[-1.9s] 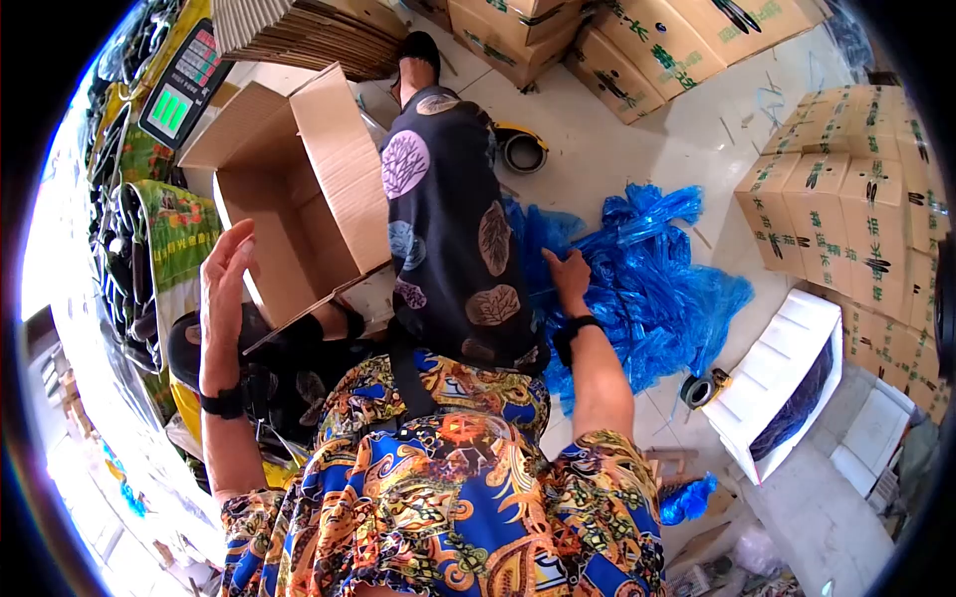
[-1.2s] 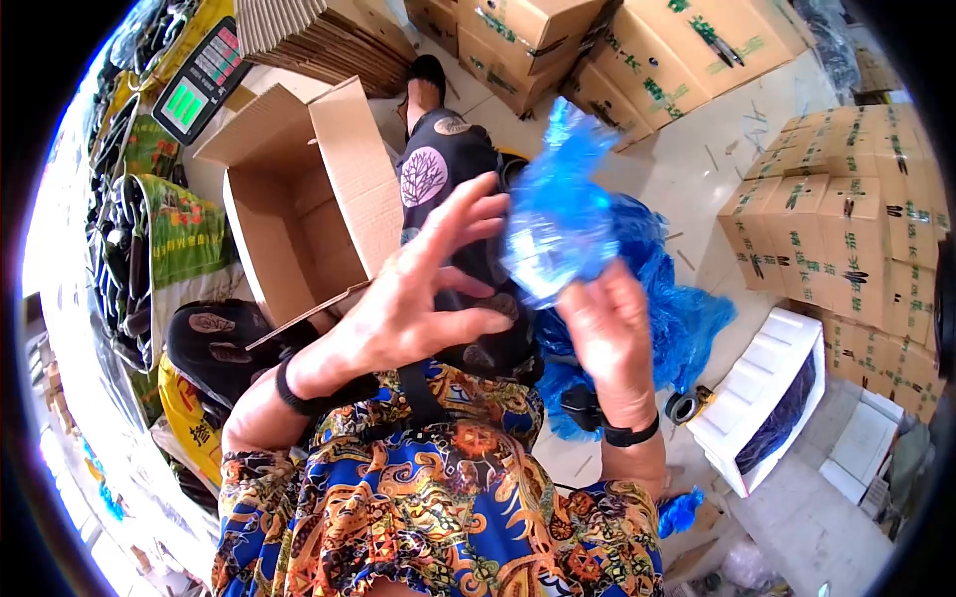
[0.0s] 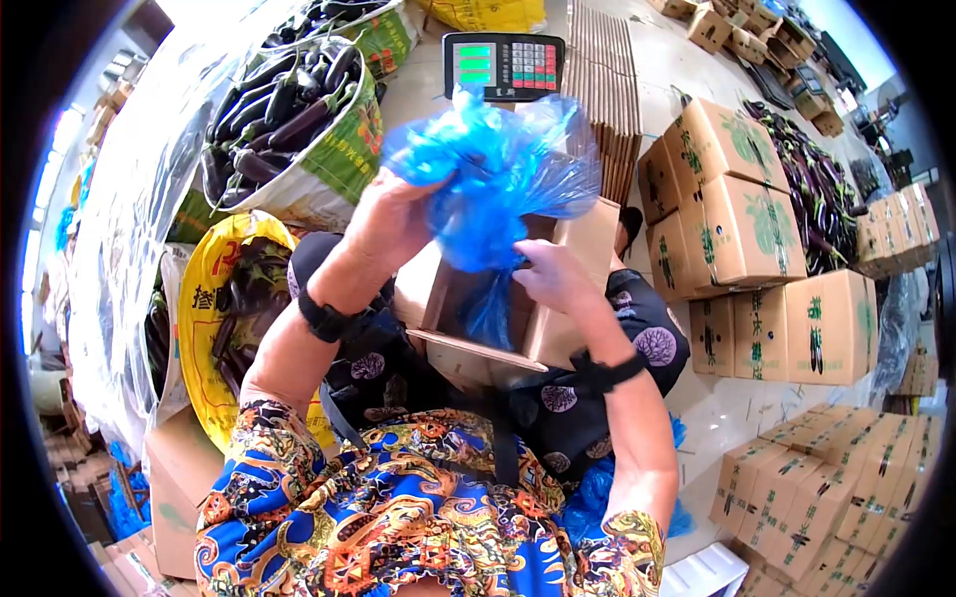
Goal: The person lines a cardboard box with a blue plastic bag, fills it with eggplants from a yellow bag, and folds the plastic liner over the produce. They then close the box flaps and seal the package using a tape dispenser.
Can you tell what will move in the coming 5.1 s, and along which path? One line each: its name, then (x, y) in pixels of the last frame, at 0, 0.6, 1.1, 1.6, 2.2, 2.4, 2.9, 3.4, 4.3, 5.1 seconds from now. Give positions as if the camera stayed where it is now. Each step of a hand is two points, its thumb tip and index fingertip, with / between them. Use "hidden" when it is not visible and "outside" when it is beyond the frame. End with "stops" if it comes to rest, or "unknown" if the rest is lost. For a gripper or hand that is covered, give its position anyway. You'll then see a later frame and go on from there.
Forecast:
blue plastic liner bag: (485, 187) (523, 241) (529, 243) (532, 244) (522, 253) (506, 247) (463, 295) (468, 273) (511, 246) (515, 225)
left hand: (438, 167)/(463, 140) (516, 365)/(544, 356) (411, 188)/(454, 186) (442, 144)/(457, 129) (423, 123)/(443, 113) (412, 121)/(429, 118) (444, 127)/(461, 127) (431, 138)/(446, 141) (448, 113)/(446, 127) (400, 181)/(403, 176)
right hand: (515, 275)/(517, 243) (561, 215)/(547, 217) (575, 229)/(566, 213) (641, 260)/(634, 240) (560, 308)/(592, 262) (496, 351)/(492, 344) (511, 251)/(533, 191) (529, 190)/(522, 191) (634, 183)/(630, 196) (653, 246)/(651, 207)

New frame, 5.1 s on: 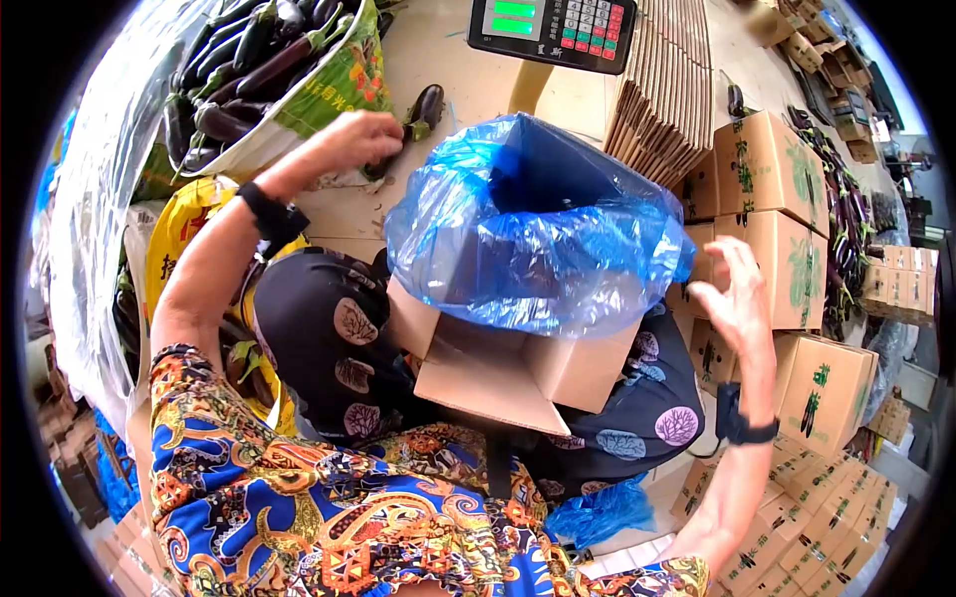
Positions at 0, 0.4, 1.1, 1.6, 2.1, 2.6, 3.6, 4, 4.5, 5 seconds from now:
blue plastic liner bag: (538, 227) (543, 210) (503, 287) (522, 262) (520, 285) (532, 272) (474, 250) (561, 211) (532, 208) (533, 210)
open cardboard box: (523, 306) (523, 306) (523, 306) (523, 306) (523, 306) (532, 281) (465, 258) (565, 215) (534, 213) (534, 216)
yellow woven bag: (209, 284) (209, 284) (209, 284) (209, 284) (209, 284) (209, 284) (209, 284) (209, 284) (231, 335) (268, 355)
left hand: (398, 150)/(403, 142) (498, 362)/(568, 242) (371, 385)/(383, 380) (399, 378)/(401, 368) (407, 460)/(438, 427) (424, 211)/(435, 185) (397, 215)/(420, 182) (291, 386)/(251, 335) (314, 439)/(322, 413) (298, 400)/(302, 402)
right hand: (694, 291)/(704, 247) (621, 290)/(614, 275) (569, 453)/(575, 450) (558, 415)/(563, 399) (603, 376)/(622, 346) (586, 352)/(603, 338) (530, 334)/(513, 304) (548, 282)/(554, 274) (531, 295)/(534, 276) (540, 301)/(541, 280)

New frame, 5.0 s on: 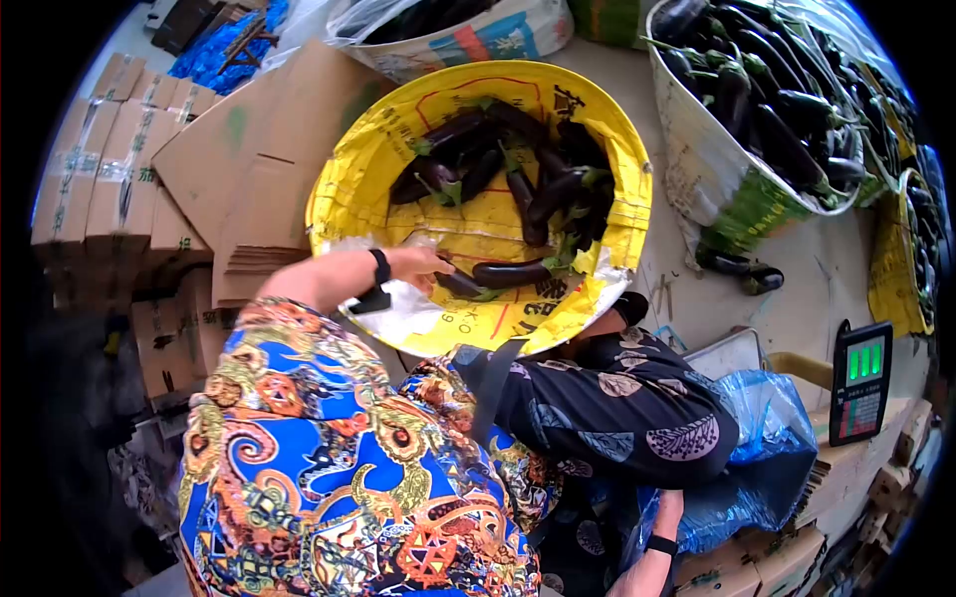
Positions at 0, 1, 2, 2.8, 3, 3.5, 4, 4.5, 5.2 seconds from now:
yellow woven bag: (481, 209) (489, 199) (495, 184) (509, 188) stops
purple eggplant: hidden hidden (499, 258) (511, 270) (513, 275) (652, 223) (797, 512) hidden hidden
purple eggplant: hidden hidden (482, 224) (482, 224) (482, 224) (482, 224) (482, 224) (482, 224) (454, 236)
left hand: (453, 267)/(443, 264) (670, 188)/(645, 133) (447, 327)/(493, 337) (495, 284)/(501, 257) (491, 293)/(500, 269) (627, 182)/(671, 197) (797, 516)/(827, 479) (524, 173)/(529, 168) (466, 235)/(456, 235)
right hand: (668, 474)/(676, 461) (667, 471)/(675, 458) (664, 465)/(669, 454) (655, 470)/(657, 462) (656, 473)/(659, 464) (733, 481)/(735, 464) (783, 513)/(802, 493) (702, 456)/(699, 450) (687, 471)/(690, 463)

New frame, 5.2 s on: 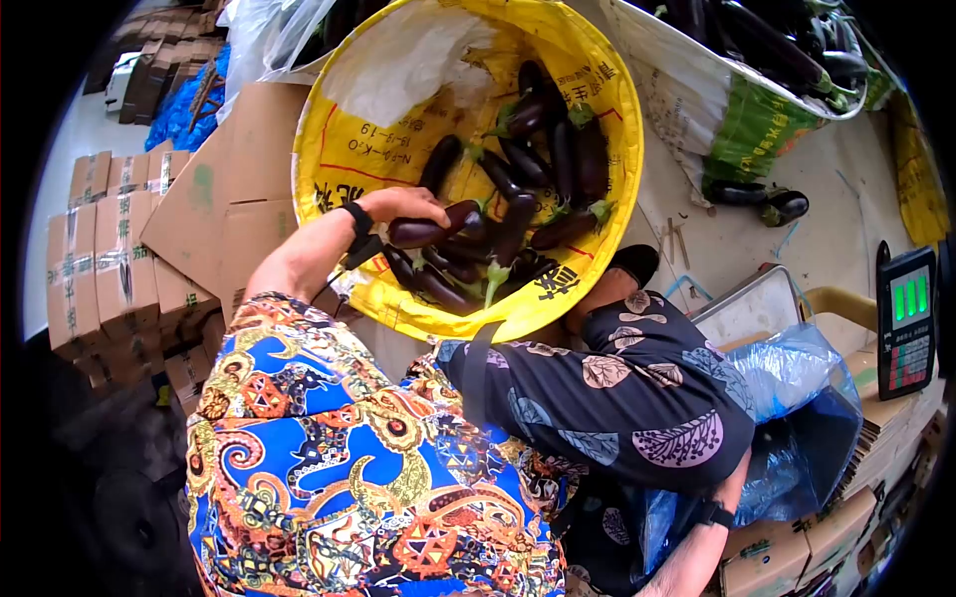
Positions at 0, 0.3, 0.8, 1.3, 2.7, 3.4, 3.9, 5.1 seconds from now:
purple eggplant: (433, 225) (442, 210) (739, 361) (773, 465) hidden hidden hidden hidden
purple eggplant: (512, 228) (512, 228) (512, 228) (512, 228) (512, 228) (561, 218) (710, 326) (782, 532)
left hand: (445, 221)/(438, 222) (433, 178)/(471, 218) (710, 390)/(744, 318) (810, 389)/(829, 354) (449, 195)/(452, 190) (528, 235)/(516, 212) (585, 217)/(587, 199) (739, 455)/(741, 461)
right hand: (727, 430)/(731, 420) (749, 415)/(746, 403) (778, 475)/(834, 457) (745, 502)/(790, 500) (702, 432)/(710, 428) (734, 426)/(750, 414) (776, 475)/(791, 467) (778, 482)/(792, 477)

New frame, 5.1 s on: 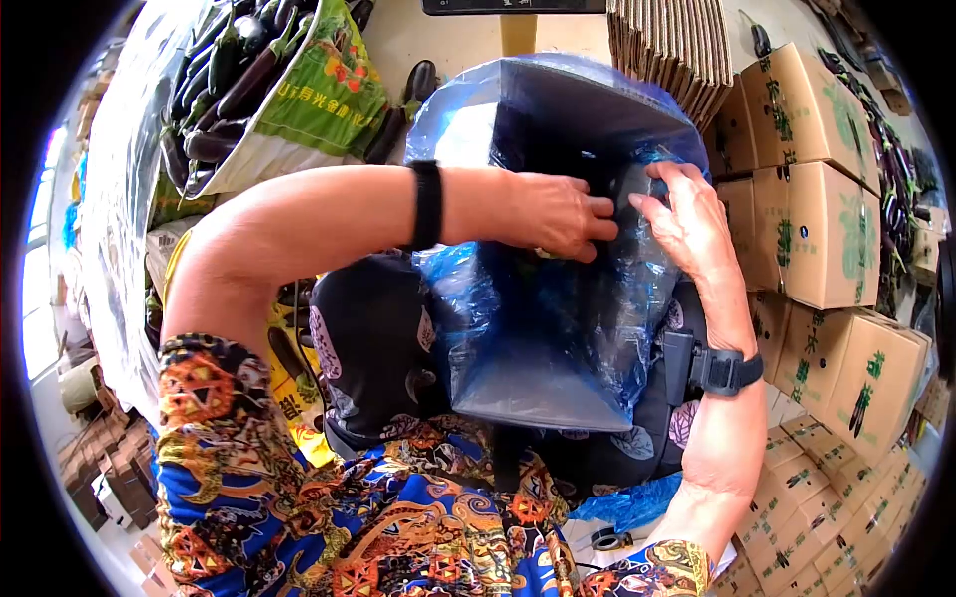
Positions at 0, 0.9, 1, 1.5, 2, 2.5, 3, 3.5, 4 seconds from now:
purple eggplant: (324, 370) (324, 370) (324, 370) (338, 364) (310, 394) (233, 258) (538, 247) (569, 212) hidden
left hand: (564, 246)/(581, 245) (249, 217)/(259, 193) (257, 284)/(262, 272) (332, 369)/(321, 351) (304, 400)/(324, 400) (206, 264)/(271, 238) (338, 172)/(431, 203) (273, 293)/(286, 284) (295, 368)/(293, 370)
right hand: (641, 196)/(655, 170) (577, 218)/(581, 194) (532, 260)/(528, 233) (513, 312)/(507, 298) (523, 309)/(522, 290) (397, 242)/(412, 185) (505, 327)/(528, 214) (558, 225)/(572, 219) (585, 261)/(594, 253)

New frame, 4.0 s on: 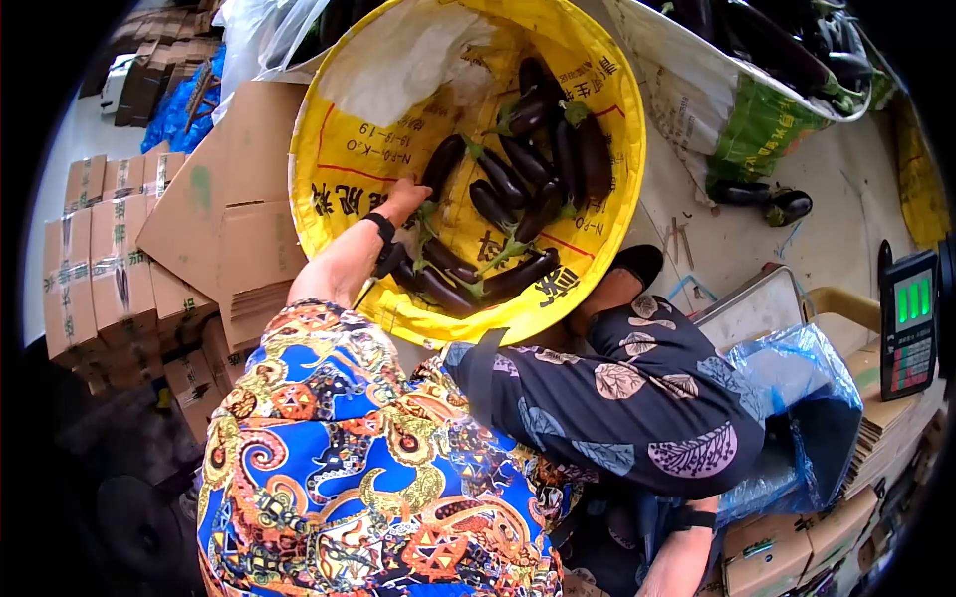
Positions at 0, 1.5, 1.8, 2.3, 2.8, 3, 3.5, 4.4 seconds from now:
purple eggplant: (441, 166) (727, 491) (739, 418) hidden hidden hidden hidden hidden
purple eggplant: (520, 276) (520, 276) (520, 276) (520, 276) (531, 269) (531, 266) (643, 227) (777, 518)
left hand: (428, 187)/(421, 182) (799, 425)/(833, 447) (677, 209)/(694, 197) (452, 226)/(455, 217) (516, 291)/(517, 270) (503, 238)/(506, 238) (582, 232)/(582, 239) (802, 509)/(795, 509)
right hand: (707, 434)/(710, 430) (729, 491)/(743, 467) (720, 415)/(731, 408) (710, 431)/(718, 433) (704, 432)/(713, 436) (701, 431)/(711, 434) (739, 430)/(750, 428) (779, 516)/(788, 491)

